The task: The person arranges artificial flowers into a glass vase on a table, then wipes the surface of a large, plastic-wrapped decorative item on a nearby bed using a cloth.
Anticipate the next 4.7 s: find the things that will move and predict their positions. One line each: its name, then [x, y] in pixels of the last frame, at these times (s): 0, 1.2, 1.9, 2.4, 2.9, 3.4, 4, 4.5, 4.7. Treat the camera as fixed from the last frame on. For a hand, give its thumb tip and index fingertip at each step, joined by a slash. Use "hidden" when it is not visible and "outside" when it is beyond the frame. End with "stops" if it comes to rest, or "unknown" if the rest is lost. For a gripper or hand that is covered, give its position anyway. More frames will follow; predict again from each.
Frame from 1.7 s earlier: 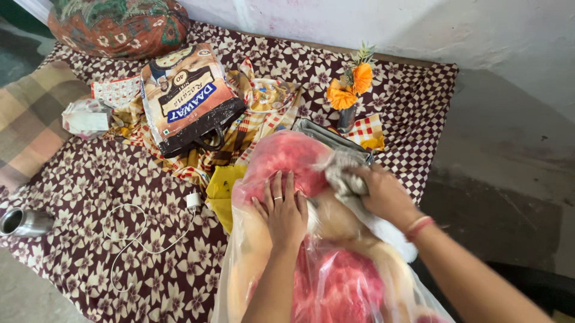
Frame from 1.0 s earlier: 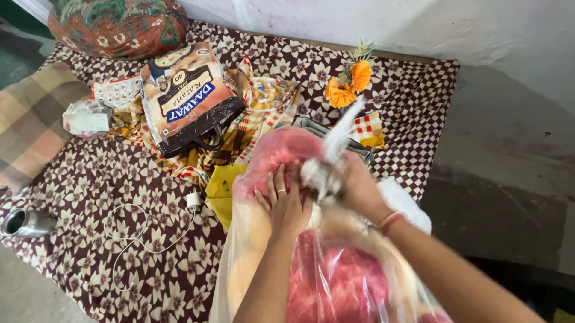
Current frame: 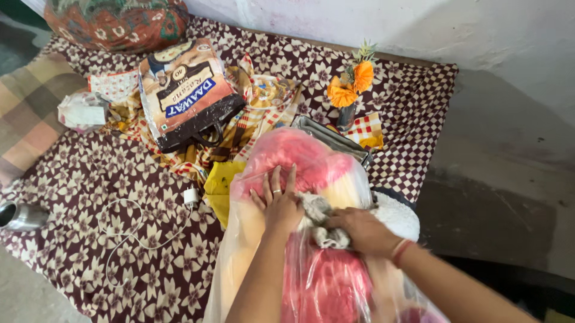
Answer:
grey-white fleecy cloth: [359, 224] [345, 228] [353, 233] [337, 210] [393, 274] [359, 245] [351, 174] [395, 216] [414, 207]
plastic-wrapped teddy bear: [310, 251] [311, 259] [313, 253] [312, 252] [311, 248] [313, 246] [323, 236] [329, 240] [293, 266]
left hand: [304, 198]/[293, 165] [302, 220]/[295, 167] [320, 205]/[309, 163] [316, 211]/[310, 164] [325, 209]/[311, 161] [321, 207]/[314, 163] [324, 206]/[319, 161] [329, 209]/[320, 162] [328, 194]/[297, 149]
right hand: [345, 237]/[321, 222] [337, 248]/[308, 237] [339, 258]/[319, 248] [342, 230]/[325, 220] [400, 271]/[368, 262] [368, 266]/[350, 260] [348, 202]/[335, 175] [410, 222]/[388, 218] [426, 217]/[396, 195]

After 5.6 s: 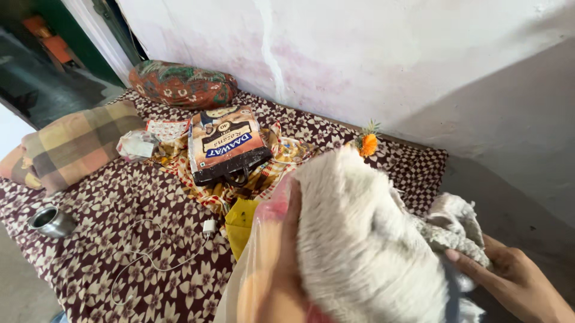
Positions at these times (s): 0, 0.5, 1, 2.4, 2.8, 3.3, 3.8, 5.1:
grey-white fleecy cloth: [377, 247] [381, 308] [382, 318] [359, 276] [371, 286] [378, 292] [383, 299] [374, 311]
plastic-wrapped teddy bear: [274, 274] [274, 274] [274, 274] [318, 281] [316, 287] [318, 288] [324, 288] [330, 283]
left hand: [299, 207]/[333, 202] [342, 292]/[351, 279] [383, 314]/[394, 294] [310, 223]/[294, 212] [310, 222]/[295, 212] [320, 223]/[307, 209] [324, 221]/[316, 204] [350, 255]/[347, 225]
right hand: [470, 265]/[473, 260] [395, 282]/[405, 281] [404, 273]/[405, 265] [341, 228]/[329, 220] [365, 222]/[357, 216] [383, 227]/[374, 218] [390, 240]/[382, 230] [372, 252]/[358, 236]

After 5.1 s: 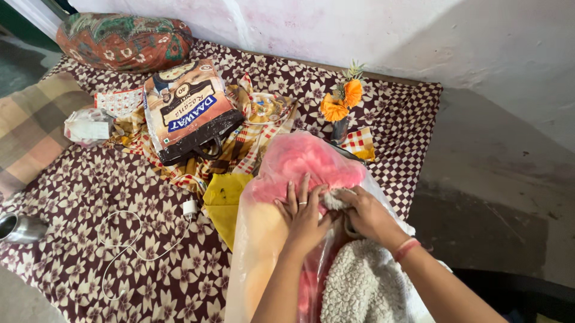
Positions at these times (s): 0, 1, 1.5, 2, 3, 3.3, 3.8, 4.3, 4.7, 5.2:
grey-white fleecy cloth: [364, 274] [369, 278] [384, 281] [382, 251] [386, 264] [383, 273] [392, 282] [411, 292] [399, 318] [411, 322]
left hand: [332, 218]/[324, 186] [336, 222]/[322, 182] [332, 240]/[324, 180] [285, 185]/[280, 171] [303, 224]/[276, 182] [296, 225]/[283, 180] [295, 225]/[287, 191] [310, 278]/[305, 248] [305, 271]/[301, 242] [300, 263]/[295, 235]
right hand: [355, 211]/[338, 196] [359, 218]/[344, 208] [362, 247]/[344, 235] [320, 232]/[304, 214] [331, 278]/[310, 267] [335, 247]/[322, 234] [335, 270]/[311, 266] [358, 304]/[341, 275] [338, 315]/[338, 294] [357, 303]/[339, 276]

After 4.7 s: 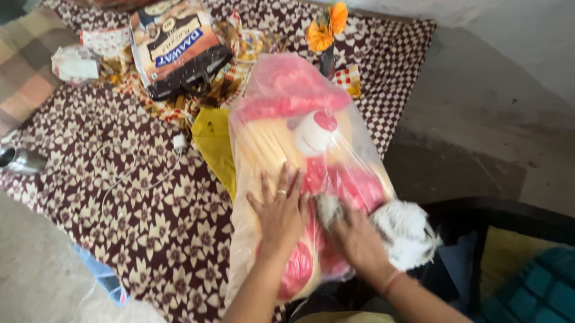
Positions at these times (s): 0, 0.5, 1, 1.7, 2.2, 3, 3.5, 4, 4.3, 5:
grey-white fleecy cloth: [391, 231] [402, 233] [407, 235] [404, 224] [403, 223] [413, 234] [401, 242] [406, 245] [390, 240] [347, 227]
plastic-wrapped teddy bear: [310, 178] [308, 175] [311, 177] [313, 179] [313, 178] [320, 174] [320, 176] [320, 174] [309, 174] [322, 169]
left hand: [305, 196]/[300, 170] [299, 191]/[294, 166] [303, 195]/[295, 170] [302, 194]/[291, 171] [302, 192]/[290, 168] [300, 189]/[291, 165] [302, 185]/[291, 161] [313, 240]/[288, 190] [293, 233]/[267, 186] [282, 227]/[281, 194]
right hand: [336, 233]/[336, 215] [353, 222]/[337, 198] [359, 216]/[353, 201] [367, 211]/[369, 199] [359, 212]/[353, 194] [356, 231]/[349, 208] [348, 246]/[335, 224] [353, 224]/[347, 206] [335, 234]/[323, 213] [314, 232]/[304, 212]

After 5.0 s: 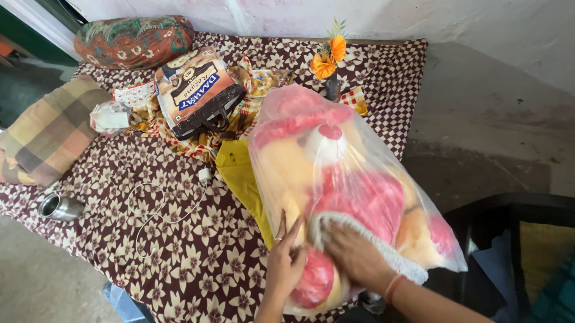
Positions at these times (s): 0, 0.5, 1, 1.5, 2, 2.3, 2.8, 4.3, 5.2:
grey-white fleecy cloth: [368, 242] [363, 234] [363, 236] [359, 233] [364, 243] [387, 249] [385, 245] [362, 248] [390, 238]
plastic-wrapped teddy bear: [337, 188] [332, 185] [333, 190] [334, 190] [332, 197] [330, 199] [329, 195] [332, 192] [331, 187]
left hand: [305, 248]/[301, 216] [306, 243]/[297, 208] [311, 241]/[302, 205] [314, 241]/[303, 207] [315, 236]/[300, 207] [315, 238]/[301, 209] [310, 235]/[296, 204] [310, 228]/[297, 200] [308, 228]/[295, 199]
right hand: [336, 250]/[324, 231] [340, 238]/[341, 221] [343, 242]/[340, 224] [337, 247]/[331, 229] [333, 249]/[330, 229] [368, 217]/[366, 204] [365, 221]/[369, 205] [348, 247]/[354, 232] [371, 207]/[382, 192]

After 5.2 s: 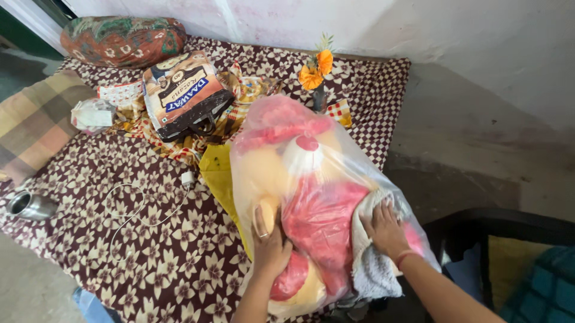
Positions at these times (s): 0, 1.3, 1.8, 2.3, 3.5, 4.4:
grey-white fleecy cloth: [373, 251] [365, 247] [361, 252] [352, 264] [351, 278] [359, 246]
left hand: [291, 237]/[280, 207] [288, 242]/[281, 217] [297, 232]/[286, 205] [328, 223]/[324, 195] [319, 225]/[320, 198] [322, 221]/[321, 196]
right hand: [355, 219]/[367, 204] [345, 217]/[357, 197] [344, 235]/[354, 213] [340, 265]/[346, 241] [333, 287]/[324, 265] [341, 209]/[355, 192]

